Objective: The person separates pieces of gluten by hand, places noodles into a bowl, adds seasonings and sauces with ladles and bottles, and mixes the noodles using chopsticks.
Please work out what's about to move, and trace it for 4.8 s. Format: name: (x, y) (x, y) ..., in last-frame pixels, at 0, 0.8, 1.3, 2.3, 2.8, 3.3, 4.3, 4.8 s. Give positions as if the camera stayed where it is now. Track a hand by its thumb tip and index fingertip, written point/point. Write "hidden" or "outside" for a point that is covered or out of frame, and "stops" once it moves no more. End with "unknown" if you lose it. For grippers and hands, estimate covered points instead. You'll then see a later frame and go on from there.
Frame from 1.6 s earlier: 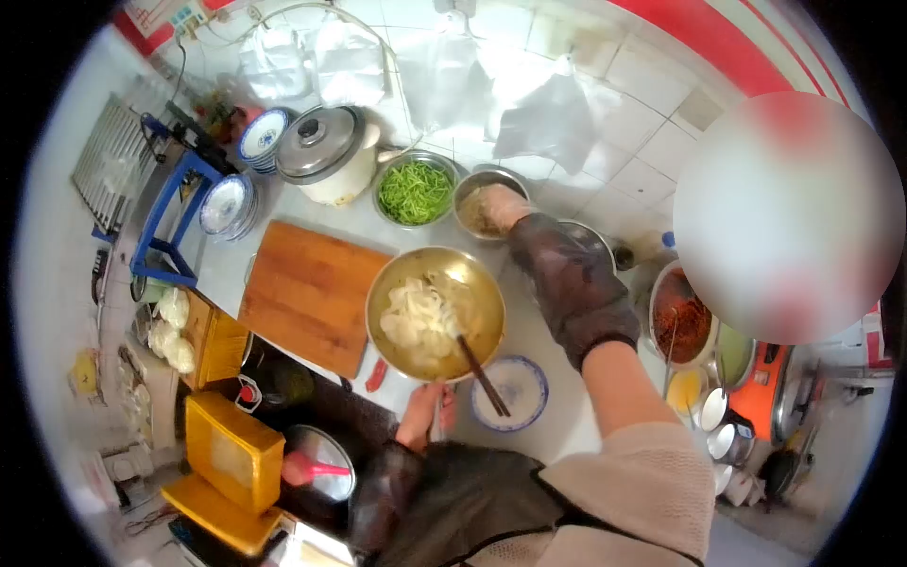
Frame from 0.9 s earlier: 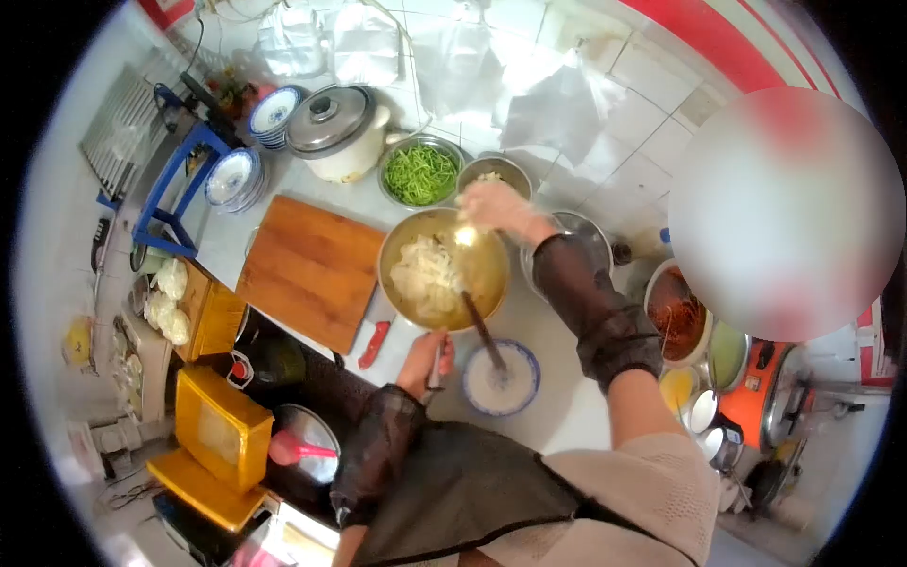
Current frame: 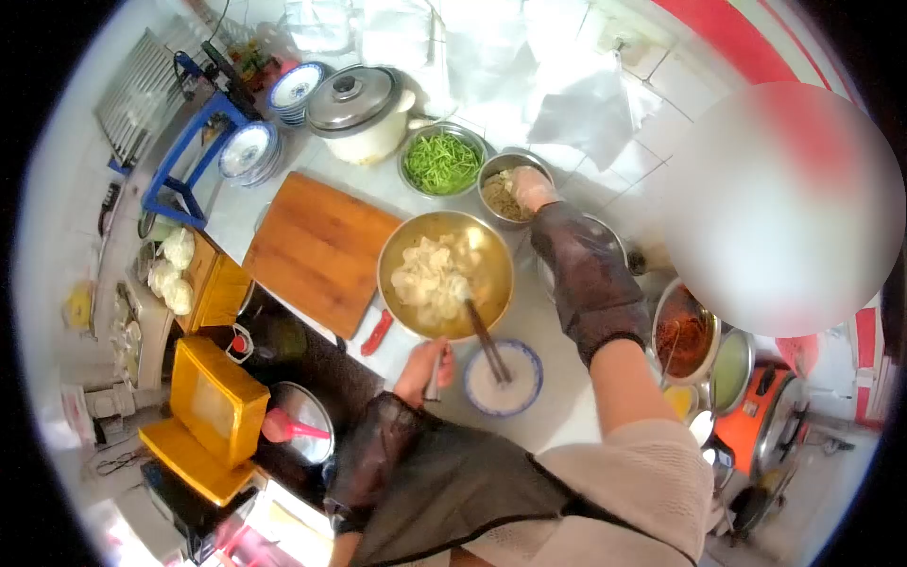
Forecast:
metal mixing bowl with handle: (445, 276) (321, 370) (245, 482) (225, 458) (261, 447) (415, 490) (590, 482) (590, 479)
metal chili sauce spoon: (666, 361) (666, 361) (666, 361) (666, 361) (666, 361) (666, 361) (666, 361) (655, 457)
handful of gluten pieces: (510, 187) (299, 349) hidden hidden hidden hidden hidden hidden
left hand: (444, 340)/(445, 353) (345, 433)/(350, 447) (276, 502)/(284, 506) (245, 474)/(251, 475) (291, 490)/(299, 496) (408, 520)/(410, 527) (559, 512)/(555, 518) (561, 508)/(557, 515)
right hand: (513, 186)/(514, 183) (299, 345)/(304, 334) (203, 421)/(206, 420) (177, 427)/(181, 428) (229, 460)/(228, 454) (495, 478)/(497, 467) (647, 489)/(646, 485) (653, 495)/(653, 487)

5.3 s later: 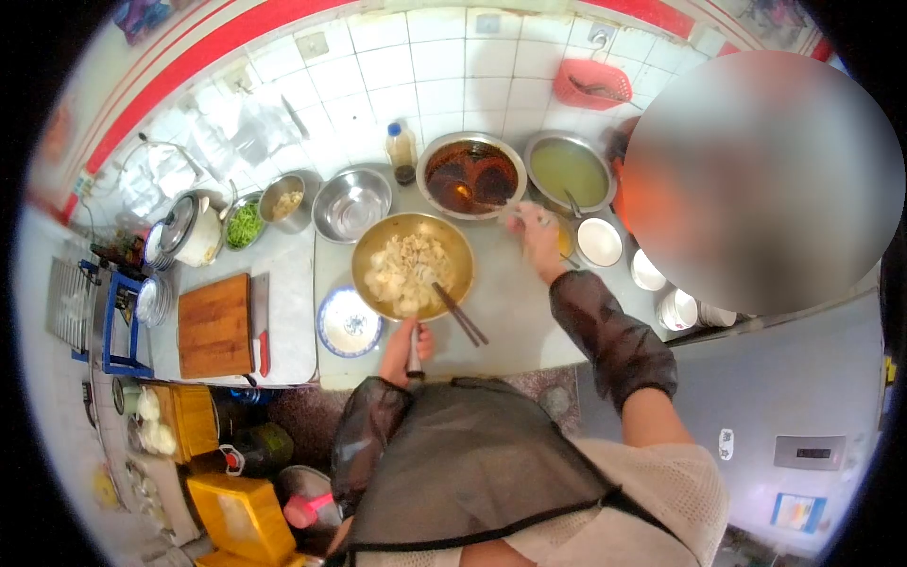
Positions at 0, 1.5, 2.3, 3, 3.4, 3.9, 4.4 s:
metal mixing bowl with handle: (412, 268) (419, 232) (389, 265) (405, 259) stops
left hand: (415, 318)/(421, 330) (438, 334)/(445, 314) (412, 301)/(426, 315) (407, 313)/(414, 324) stops
right hand: (522, 208)/(512, 212) (502, 276)/(478, 255) (457, 248)/(444, 240) (515, 234)/(509, 229) (544, 213)/(532, 209) (496, 222)/(496, 218) (520, 233)/(514, 226)

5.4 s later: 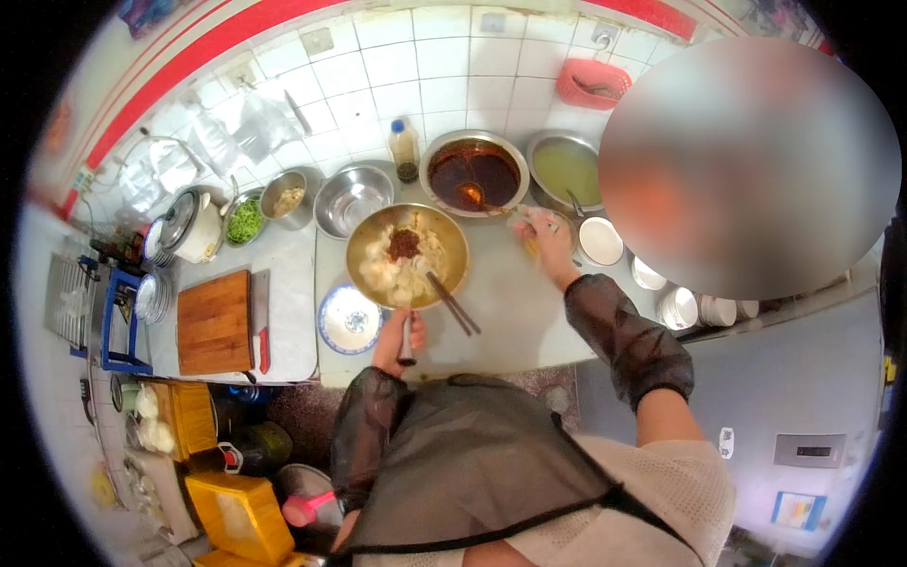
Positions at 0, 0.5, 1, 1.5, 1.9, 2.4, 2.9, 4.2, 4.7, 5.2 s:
metal mixing bowl with handle: (407, 257) (407, 227) (405, 231) (420, 222) (519, 210) (548, 211) (551, 212) (564, 217) (566, 241) (566, 250)
metal chili sauce spoon: (488, 203) (452, 252) (482, 189) (464, 209) stops
small metal ladle: (575, 204) (575, 204) (575, 204) (575, 204) (600, 189) (608, 191) (608, 173) (603, 180) (623, 246) (632, 233)
left hand: (407, 308)/(414, 319) (411, 280)/(417, 290) (402, 279)/(406, 288) (412, 285)/(420, 297) (508, 267)/(515, 279) (536, 263)/(541, 274) (542, 256)/(546, 267) (553, 258)/(555, 270) (549, 284)/(551, 297) (551, 291)/(551, 302)
right hand: (536, 213)/(523, 216) (497, 286)/(476, 270) (514, 218)/(505, 216) (574, 210)/(583, 207) (605, 178)/(600, 184) (616, 186)/(613, 190) (645, 183)/(636, 186) (656, 212)/(649, 207) (627, 289)/(626, 281) (668, 273)/(658, 271)

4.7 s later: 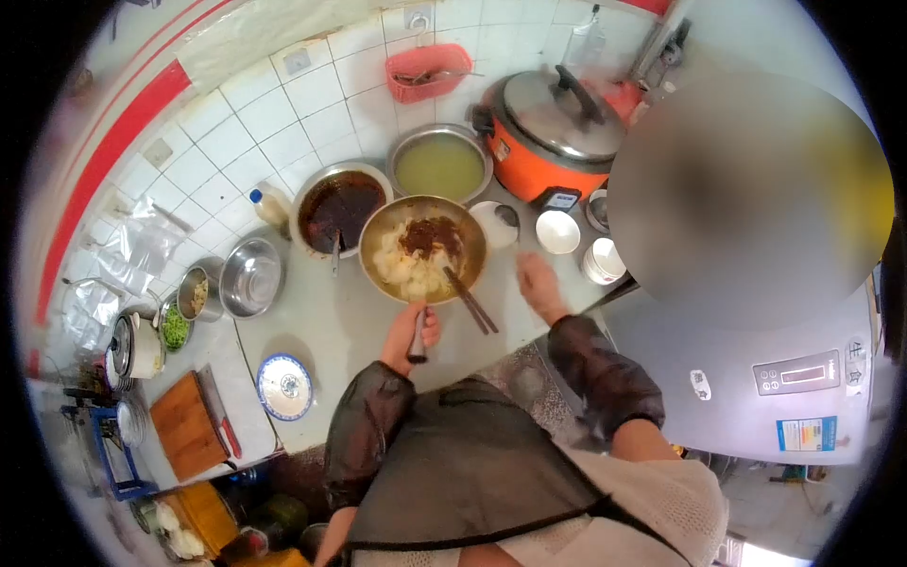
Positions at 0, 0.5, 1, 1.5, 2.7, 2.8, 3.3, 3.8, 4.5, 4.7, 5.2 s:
metal mixing bowl with handle: (422, 249) (431, 257) (390, 260) (228, 346) (203, 373) (203, 373) (211, 372) (218, 375) (220, 379) stops
pair of dark chopsticks: (471, 301) (471, 301) (471, 301) (471, 301) (471, 301) (471, 301) (471, 301) (280, 350) (251, 314) (260, 300) (271, 307)
small metal ladle: (509, 221) (506, 207) (457, 166) hidden hidden hidden hidden hidden hidden hidden hidden
sauce bottle with blue cap: (271, 211) (271, 211) (271, 211) (271, 211) (214, 280) (215, 278) (258, 224) (223, 254) stops
left hand: (421, 300)/(428, 312) (430, 304)/(435, 315) (391, 318)/(400, 330) (252, 394)/(260, 402) (234, 407)/(242, 412) (234, 407)/(242, 412) (242, 408)/(250, 412) (249, 406)/(258, 411) stops
right hand: (521, 268)/(518, 259) (552, 238)/(542, 239) (482, 218)/(476, 205) (299, 270)/(306, 253) (219, 293)/(206, 302) (221, 289)/(207, 299) (245, 231)/(251, 209) (215, 390)/(213, 383) (210, 369)/(220, 361) (218, 345)/(224, 343) (222, 346)/(225, 344)

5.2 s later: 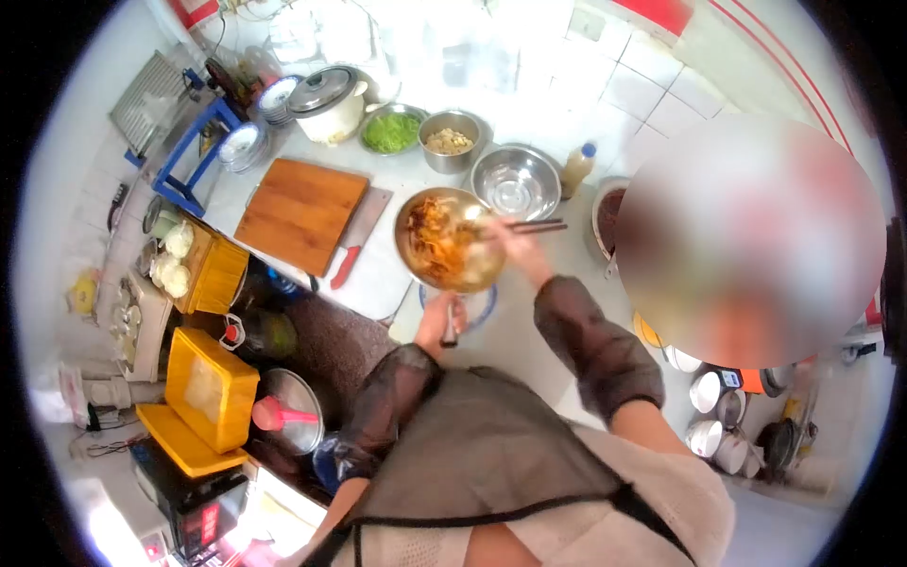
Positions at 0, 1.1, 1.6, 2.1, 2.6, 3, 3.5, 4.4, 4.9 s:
metal mixing bowl with handle: (451, 241) (437, 236) (447, 239) (453, 244) (450, 242) (427, 240) (427, 241) (446, 245) (448, 236)
pair of dark chopsticks: (519, 228) (518, 226) (509, 228) (512, 230) (517, 228) (530, 215) (529, 223) (494, 223) (525, 225)
right hand: (494, 223)/(490, 222) (483, 228)/(481, 227) (480, 218)/(475, 219) (483, 230)/(475, 231) (488, 221)/(481, 225) (506, 209)/(498, 209) (499, 218)/(490, 217) (462, 219)/(457, 222) (509, 211)/(493, 209)

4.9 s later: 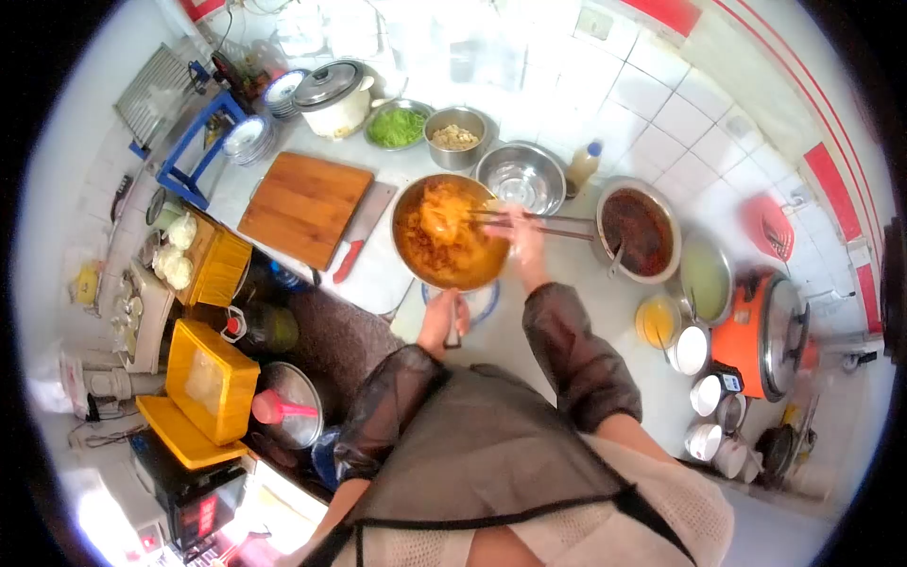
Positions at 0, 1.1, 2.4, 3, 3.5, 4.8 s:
metal mixing bowl with handle: (452, 232) (447, 230) (448, 231) (442, 233) (424, 234) (441, 261)
pair of dark chopsticks: (529, 223) (529, 233) (524, 202) (497, 213) (521, 243) (520, 257)
left hand: (454, 289)/(460, 301) (453, 288)/(459, 299) (447, 282)/(452, 292) (443, 289)/(448, 301) (432, 290)/(438, 301) (441, 324)/(445, 336)
right hand: (513, 208)/(497, 207) (514, 222)/(503, 215) (489, 200)/(489, 203) (461, 211)/(458, 213) (499, 234)/(491, 236) (514, 242)/(497, 246)

